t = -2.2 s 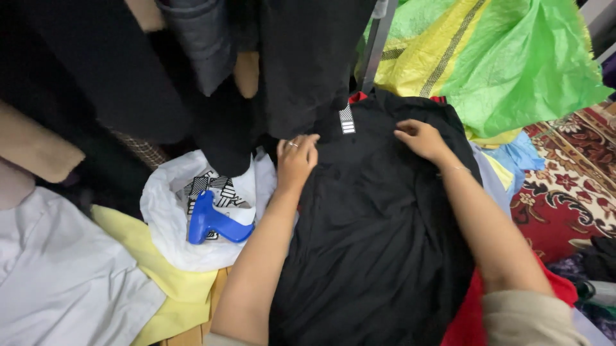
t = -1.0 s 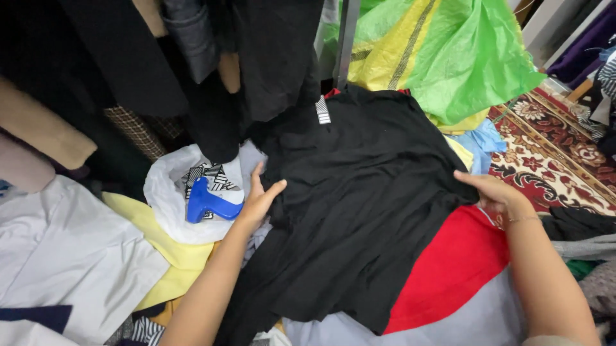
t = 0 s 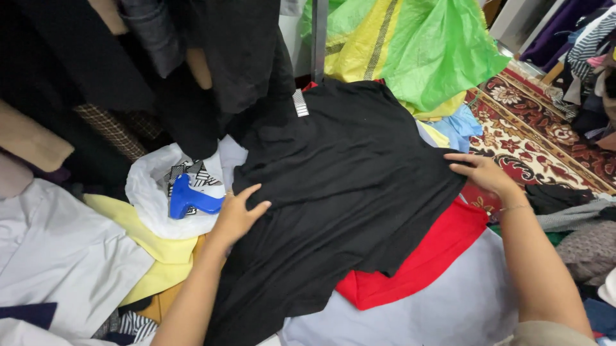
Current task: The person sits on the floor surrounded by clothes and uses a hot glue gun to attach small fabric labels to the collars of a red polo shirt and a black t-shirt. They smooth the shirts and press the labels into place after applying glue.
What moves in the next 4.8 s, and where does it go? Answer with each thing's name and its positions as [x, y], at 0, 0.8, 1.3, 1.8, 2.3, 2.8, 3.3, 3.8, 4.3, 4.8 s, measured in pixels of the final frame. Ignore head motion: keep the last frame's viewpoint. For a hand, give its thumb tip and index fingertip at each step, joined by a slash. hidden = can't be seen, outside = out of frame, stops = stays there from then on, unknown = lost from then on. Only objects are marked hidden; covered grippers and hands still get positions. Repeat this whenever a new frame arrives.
black t-shirt: [332, 187] [333, 170] [328, 177] [338, 181] [343, 187] [356, 194] [361, 201] [367, 208] [373, 212] [371, 216]
left hand: [267, 203]/[260, 183] [356, 182]/[356, 180] [376, 195]/[383, 189] [402, 215]/[400, 214] [420, 251]/[425, 243] [494, 280]/[500, 264] [434, 289]/[436, 282] [492, 345]/[485, 329] [486, 344]/[486, 332] [476, 326]/[473, 332]
right hand: [452, 166]/[446, 157] [481, 157]/[475, 143] [444, 174]/[453, 160] [469, 182]/[481, 153] [467, 187]/[478, 184] [498, 189]/[499, 171] [506, 226]/[505, 199] [530, 230]/[525, 220] [570, 254]/[565, 236] [471, 217]/[470, 210]

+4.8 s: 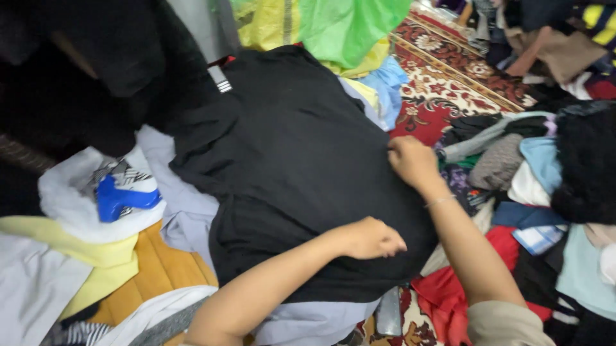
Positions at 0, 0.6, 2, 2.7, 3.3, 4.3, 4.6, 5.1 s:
black t-shirt: [303, 173] [288, 180] [265, 201] [273, 196] [277, 215] [290, 175] [277, 171] [272, 165]
left hand: [401, 243]/[402, 250] [209, 183]/[196, 184] outside/[233, 324] [218, 256]/[212, 233] outside [191, 168]/[164, 150] [158, 168]/[145, 162] [215, 175]/[219, 172]
right hand: [392, 153]/[391, 148] [211, 240]/[212, 240] [264, 308]/[256, 295] [237, 278]/[249, 271] outside [214, 147]/[209, 124] [179, 139]/[162, 113] [163, 113]/[159, 93]

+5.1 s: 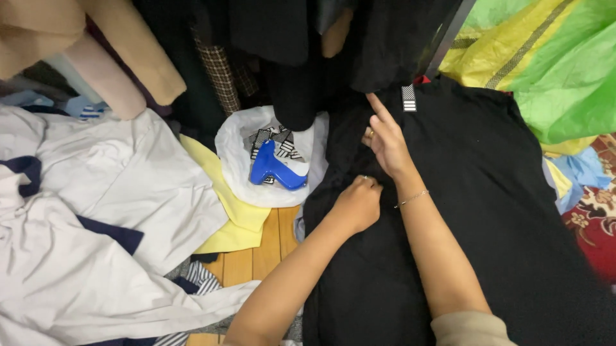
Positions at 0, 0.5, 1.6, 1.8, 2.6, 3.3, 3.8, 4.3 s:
left hand: [375, 197]/[377, 195] [396, 162]/[388, 157] [330, 102]/[334, 89] [323, 88]/[323, 70] [326, 107]/[332, 80] [361, 117]/[365, 98] [370, 140]/[370, 131] [382, 182]/[373, 158]
right hand: [372, 117]/[373, 94] [382, 138]/[370, 127] [411, 148]/[418, 122] [427, 124]/[426, 114] [378, 192]/[374, 185] [320, 202]/[314, 196] [397, 147]/[410, 134] [378, 135]/[382, 125]

